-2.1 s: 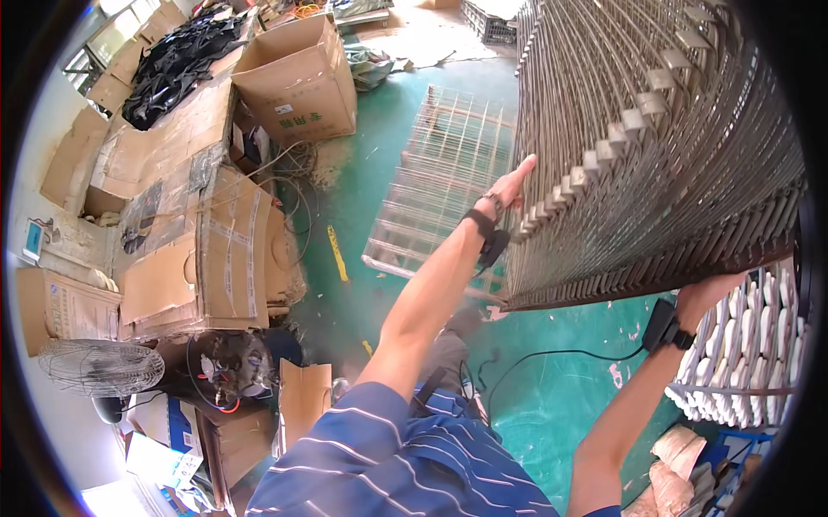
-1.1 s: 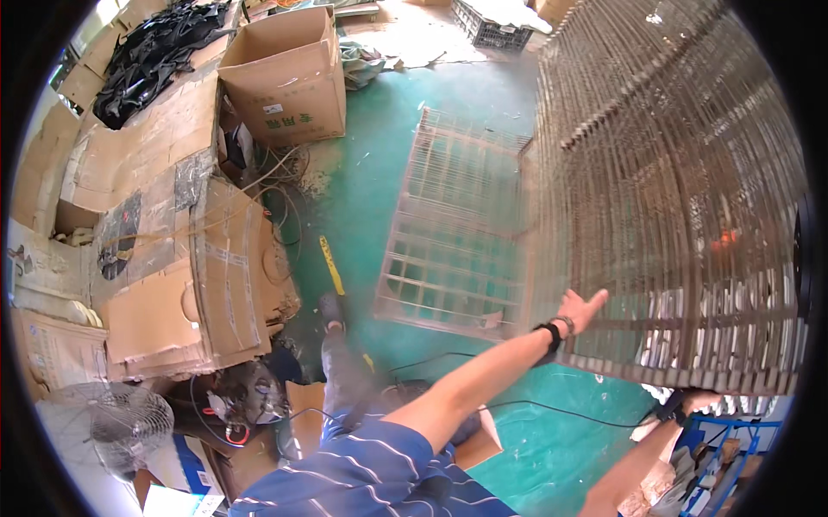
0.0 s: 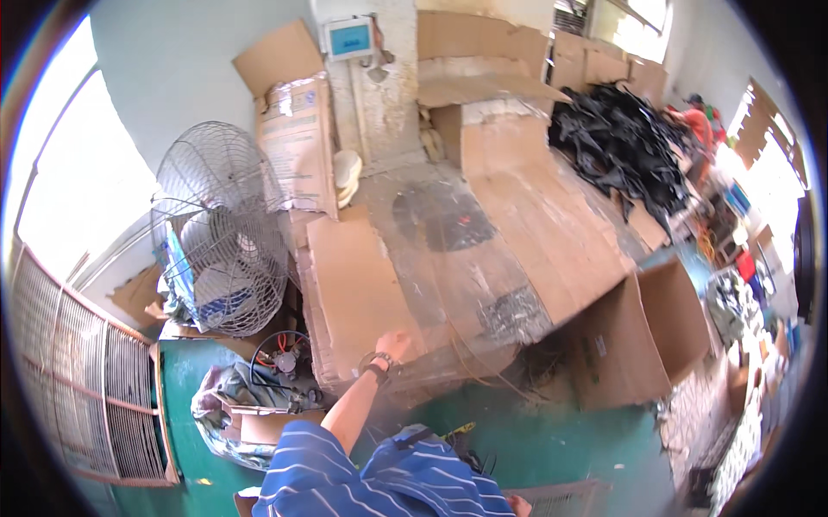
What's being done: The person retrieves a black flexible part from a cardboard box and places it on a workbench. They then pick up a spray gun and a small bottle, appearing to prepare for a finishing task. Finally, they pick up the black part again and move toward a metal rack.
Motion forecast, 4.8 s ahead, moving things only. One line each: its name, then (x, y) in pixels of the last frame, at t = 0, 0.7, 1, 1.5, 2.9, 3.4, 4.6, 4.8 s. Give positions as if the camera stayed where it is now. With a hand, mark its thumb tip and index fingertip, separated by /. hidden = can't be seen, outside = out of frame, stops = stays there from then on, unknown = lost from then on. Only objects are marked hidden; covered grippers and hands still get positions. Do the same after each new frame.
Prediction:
cardboard sheet with white spray mark: (298, 145) (298, 145) (298, 145) (294, 139) (493, 258) (512, 263) (544, 233) (548, 231)
left hand: (411, 339)/(407, 334) (375, 288)/(353, 271) (377, 287)/(356, 275) (382, 292)/(361, 281) (460, 323)/(461, 323) (483, 321)/(473, 315) (512, 322)/(501, 328) (517, 328)/(511, 337)
right hand: (514, 488)/(510, 489) (487, 320)/(485, 322) (379, 182)/(380, 183) (320, 141)/(323, 141) (482, 349)/(482, 333) (573, 321)/(564, 327) (566, 312)/(562, 314) (575, 317)/(571, 322)

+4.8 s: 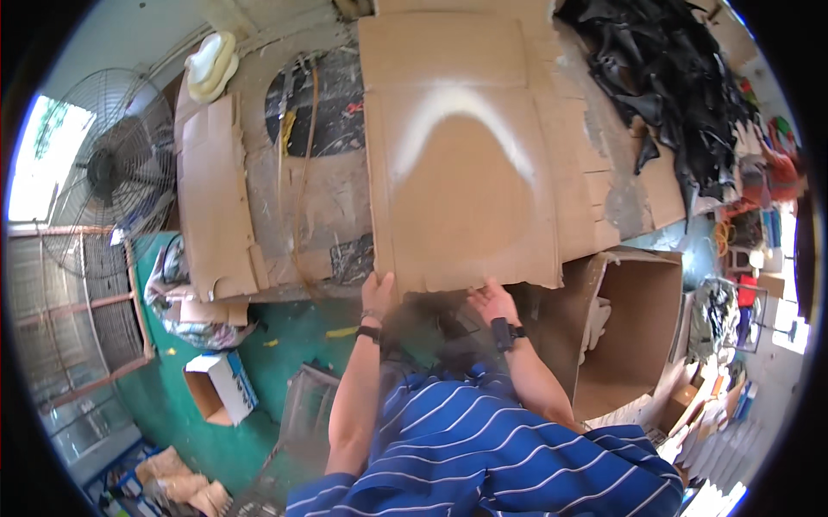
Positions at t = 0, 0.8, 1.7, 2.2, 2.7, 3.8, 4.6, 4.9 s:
cardboard sheet with white spray mark: (459, 155) (405, 169) (358, 203) (358, 203) (358, 203) hidden hidden hidden
left hand: (391, 273)/(385, 279) (358, 280)/(354, 284) (363, 317)/(368, 316) (310, 395)/(312, 393) (328, 416)/(331, 415) (279, 417)/(283, 415) (262, 412)/(266, 410) (250, 410)/(253, 408)
right hand: (488, 279)/(482, 281) (478, 280)/(476, 282) (482, 272)/(479, 285) (384, 310)/(389, 309) (353, 319)/(357, 319) (192, 332)/(196, 331) (183, 340)/(188, 337) (179, 336)/(184, 334)

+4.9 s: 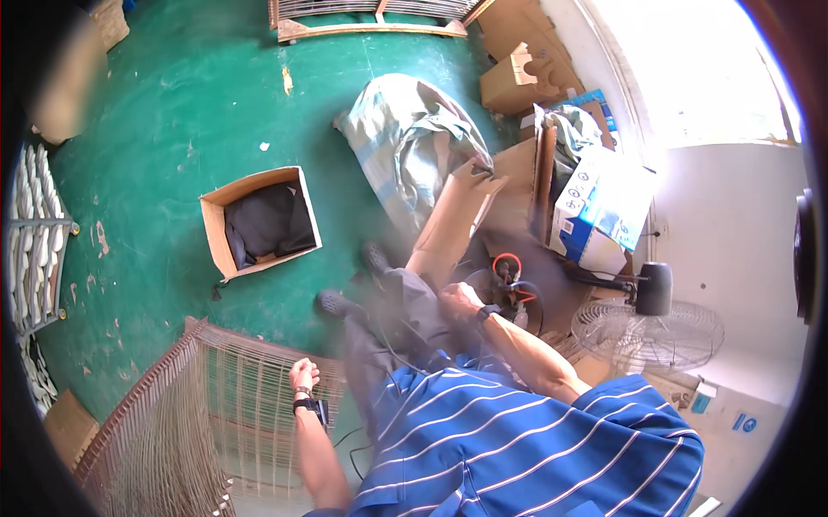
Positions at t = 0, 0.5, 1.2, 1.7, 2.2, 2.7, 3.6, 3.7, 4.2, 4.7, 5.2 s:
small white and blue cardboard box: (260, 222) (260, 222) (278, 230) (308, 246) (310, 247) (309, 248) (306, 242) stops
stack of black flexible saddle-shaped pieces: (268, 222) (268, 222) (268, 222) (268, 222) (308, 231) (311, 231) (350, 288) (352, 290) (327, 272) (310, 227) (307, 237)
left hand: (309, 361)/(308, 358) (303, 273)/(300, 272) (290, 250)/(289, 256) (316, 251)/(297, 259) (317, 252)/(298, 261) (313, 244)/(308, 249) (359, 295)/(354, 297) (356, 293)/(351, 295) (340, 274)/(342, 279) (315, 236)/(310, 240) (309, 254)/(292, 265)
right hand: (443, 299)/(441, 302) (327, 236)/(340, 231) (336, 243)/(341, 244) (367, 274)/(374, 276) (365, 273)/(370, 277) (364, 274)/(371, 278) (386, 300)/(388, 293) (390, 290)/(378, 303) (353, 268)/(348, 272) (325, 235)/(323, 236) (318, 252)/(326, 256)

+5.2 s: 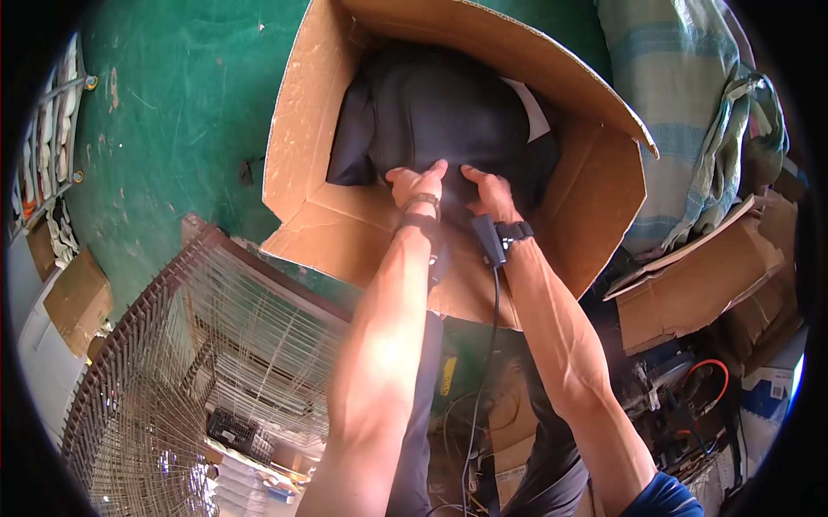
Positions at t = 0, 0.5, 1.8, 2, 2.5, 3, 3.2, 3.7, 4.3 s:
stack of black flexible saddle-shaped pieces: (455, 129) (452, 121) (524, 504) outside outside outside outside outside outside
left hand: (443, 163)/(398, 170) (440, 159)/(391, 162) (531, 506)/(513, 473) outside outside outside outside outside outside
right hand: (465, 166)/(473, 175) (461, 165)/(473, 175) (562, 502)/(581, 503) outside outside outside outside outside outside

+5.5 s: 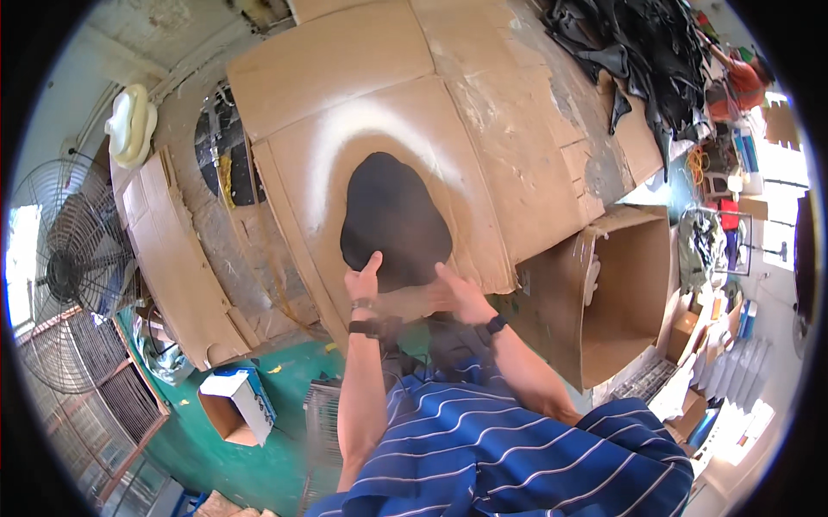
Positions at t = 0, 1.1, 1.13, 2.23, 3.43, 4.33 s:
right hand: (441, 266)/(435, 286) (390, 176)/(388, 159) (390, 177)/(388, 159) (386, 180)/(380, 167) (390, 168)/(387, 157) (426, 260)/(422, 257)

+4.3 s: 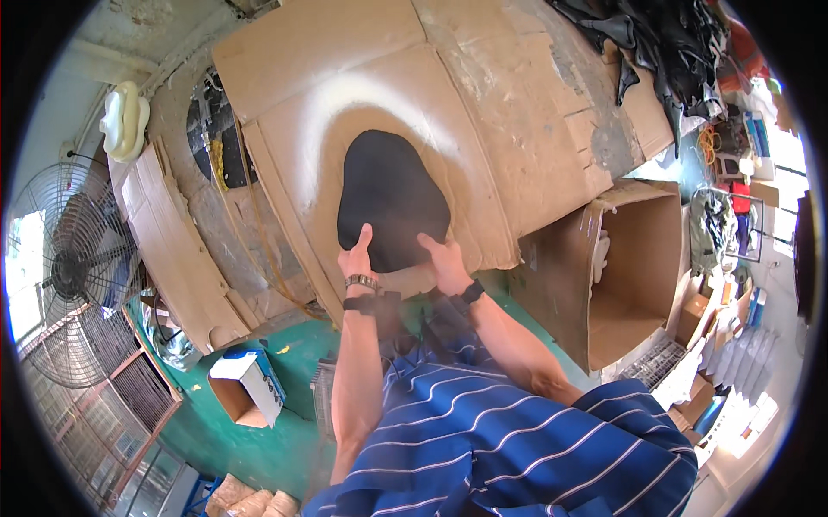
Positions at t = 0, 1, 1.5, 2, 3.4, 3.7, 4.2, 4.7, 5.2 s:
metal spray gun with yellow hose: (210, 114) (210, 114) (210, 114) (210, 114) (210, 114) (199, 141) (147, 285) (645, 422) (686, 491)
left hand: (365, 228)/(351, 232) (364, 238)/(347, 244) (363, 232)/(342, 247) (367, 240)/(341, 248) (194, 210)/(210, 199) (188, 173)/(200, 170) (234, 387)/(240, 366) (526, 445)/(536, 437) (510, 425)/(515, 414)
right hand: (422, 234)/(418, 231) (424, 225)/(433, 219) (422, 223)/(433, 221) (426, 221)/(436, 219) (378, 315)/(374, 279) (381, 311)/(374, 276) (362, 322)/(362, 282) (610, 459)/(621, 427) (687, 498)/(697, 485)

